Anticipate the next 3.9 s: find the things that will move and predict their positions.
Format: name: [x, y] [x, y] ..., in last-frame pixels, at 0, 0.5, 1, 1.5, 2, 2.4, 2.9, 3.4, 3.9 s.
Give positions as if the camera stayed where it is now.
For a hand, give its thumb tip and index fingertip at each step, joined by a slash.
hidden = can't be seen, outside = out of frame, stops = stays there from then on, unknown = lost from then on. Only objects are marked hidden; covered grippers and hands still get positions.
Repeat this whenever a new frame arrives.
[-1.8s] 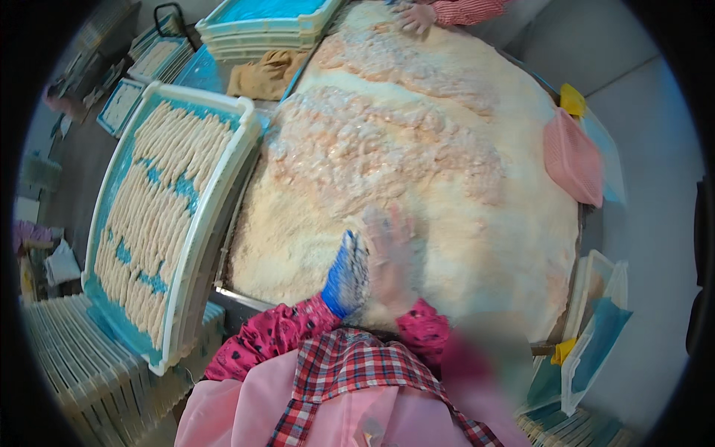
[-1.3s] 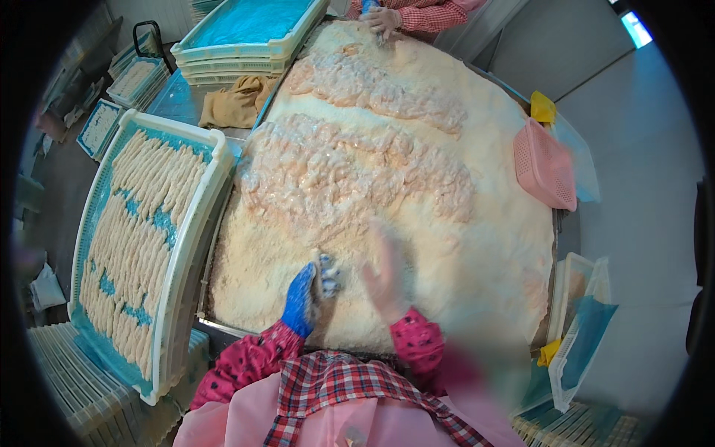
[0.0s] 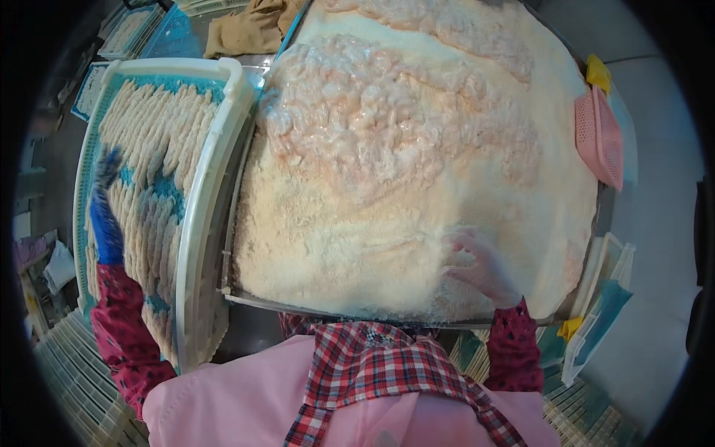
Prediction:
breaded chicken strips: hidden hidden [363, 226] [368, 231] [333, 240] [331, 236] [354, 231] [390, 246] [251, 204]
left hand: [103, 180]/[109, 159] [387, 254]/[381, 219] [365, 233]/[367, 213] [366, 242]/[375, 223] [329, 217]/[342, 207] [313, 215]/[328, 193] [329, 213]/[347, 185] [363, 301]/[350, 230] [209, 181]/[244, 156]
right hand: [447, 268]/[450, 231] [496, 221]/[518, 212] [455, 237]/[463, 222] [448, 248]/[451, 227] [430, 221]/[431, 203] [423, 231]/[421, 219] [379, 266]/[374, 250] [361, 289]/[366, 217] [467, 107]/[480, 95]

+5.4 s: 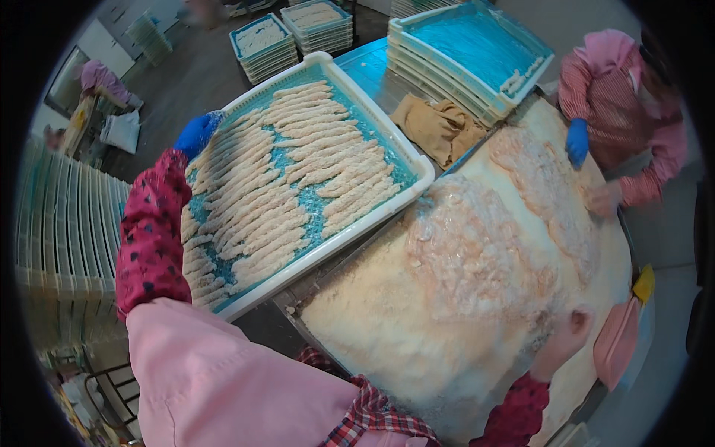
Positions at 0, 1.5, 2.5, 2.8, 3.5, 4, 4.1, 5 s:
white perforated plastic tray: hidden outside outside [563, 338] [244, 182] [266, 175] [271, 176] [277, 169]
blue plastic liner sheet: hidden outside outside [589, 379] [172, 197] [265, 137] [273, 137] [292, 151]
left hand: [218, 118]/[222, 118] [404, 402]/[424, 393] [429, 428]/[461, 407] [261, 221]/[313, 180] [137, 220]/[147, 208] [158, 239]/[165, 228] [159, 243]/[165, 233] [156, 232]/[161, 221]
right hand: [558, 311]/[565, 309] outside outside outside [498, 172]/[479, 160] [457, 127]/[447, 125] stops

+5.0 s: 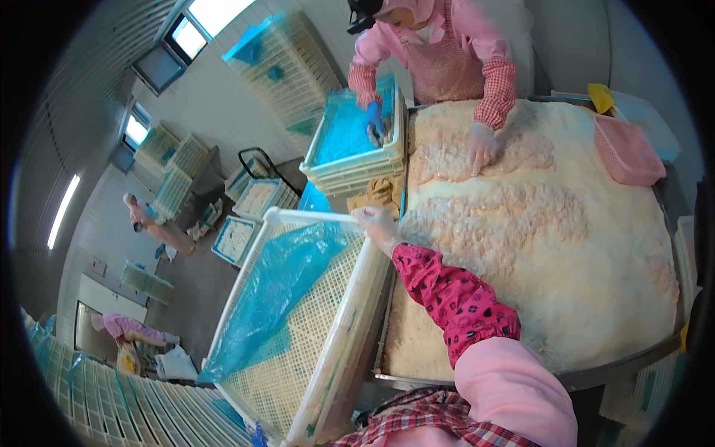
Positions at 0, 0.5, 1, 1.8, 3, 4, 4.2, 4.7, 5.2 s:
blue plastic liner sheet: [277, 293] [271, 297] [233, 325] [267, 336] [221, 326] [267, 328] [275, 325] [356, 263] [356, 263]
left hand: [262, 418]/[261, 412] [263, 426]/[258, 420] [245, 371]/[218, 352] [295, 327]/[301, 298] [238, 414]/[237, 403] [249, 356]/[241, 360] [249, 356]/[240, 358] [257, 320]/[252, 307] [493, 326]/[492, 310]
right hand: [353, 212]/[353, 216] [357, 214]/[358, 205] [310, 266]/[304, 267] [355, 254]/[342, 249] [330, 204]/[325, 208] [268, 307]/[258, 294] [300, 244]/[301, 231] [569, 278]/[569, 279] [530, 308]/[529, 303]

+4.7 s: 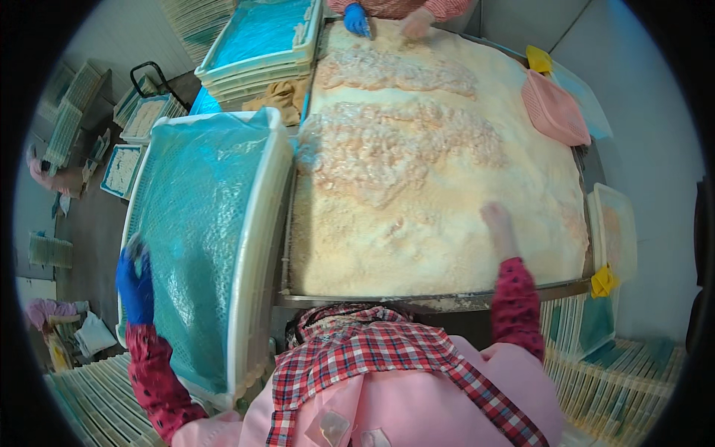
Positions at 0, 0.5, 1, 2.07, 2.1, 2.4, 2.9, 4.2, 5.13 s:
left hand: [150, 254]/[142, 239] [404, 241]/[403, 225] [376, 235]/[379, 224] [446, 308]/[459, 299] [443, 307]/[455, 296] [427, 285]/[440, 274] [381, 242]/[383, 220] [387, 220]/[389, 216] [389, 224]/[397, 220]
right hand: [482, 203]/[481, 205] [443, 226]/[441, 221] [427, 234]/[424, 231] [463, 238]/[463, 233] [469, 234]/[470, 231] [483, 221]/[482, 216] [450, 220]/[446, 213] [463, 230]/[461, 222] [452, 229]/[448, 223]

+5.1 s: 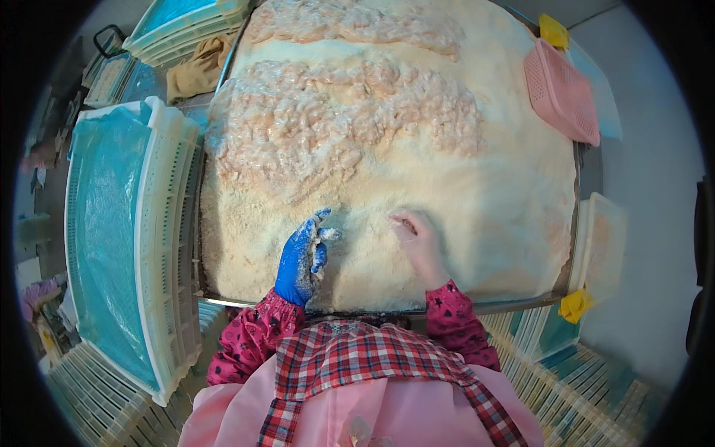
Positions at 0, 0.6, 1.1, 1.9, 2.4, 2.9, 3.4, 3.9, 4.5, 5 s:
breaded chicken strips: [316, 246] [352, 222] [338, 238] [293, 241] [321, 235] [342, 236] [342, 270] [349, 254] [357, 238] [134, 176]
left hand: [309, 221]/[325, 212] [346, 255]/[363, 188] [330, 202]/[342, 172] [277, 222]/[295, 202] [306, 199]/[326, 172] [318, 205]/[348, 166] [350, 325]/[355, 241] [352, 244]/[356, 214] [335, 234]/[349, 188] [92, 166]/[126, 124]
right hand: [398, 227]/[395, 217] [354, 261]/[371, 198] [367, 211]/[373, 171] [399, 230]/[400, 219] [339, 287]/[327, 238] [323, 287]/[385, 219] [345, 299]/[374, 228] [394, 290]/[428, 218] [358, 290]/[374, 208] [476, 113]/[480, 109]

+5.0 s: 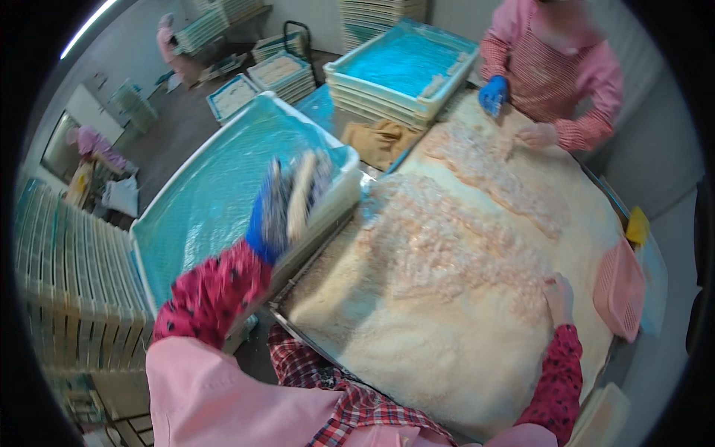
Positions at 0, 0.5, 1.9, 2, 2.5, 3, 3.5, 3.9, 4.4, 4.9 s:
breaded chicken strips: [301, 196] [282, 188] [428, 347] [432, 350] [276, 241] hidden hidden hidden hidden hidden
breaded chicken strips: hidden hidden hidden hidden hidden hidden hidden hidden [419, 329] [386, 329]
left hand: [274, 158]/[315, 153] [289, 162]/[310, 157] [432, 330]/[436, 328] [440, 330]/[447, 326] [245, 227]/[269, 208] [245, 255]/[247, 226] [456, 351]/[463, 344] [422, 350]/[436, 343] [411, 332]/[422, 324] [391, 305]/[405, 312]
right hand: [546, 285]/[550, 282] [543, 295]/[548, 290] [463, 337]/[481, 313] [455, 335]/[475, 310] [527, 294]/[531, 285] [482, 337]/[484, 325] [523, 328]/[531, 321] [538, 321]/[546, 319] [463, 354]/[476, 342] [478, 353]/[482, 341]

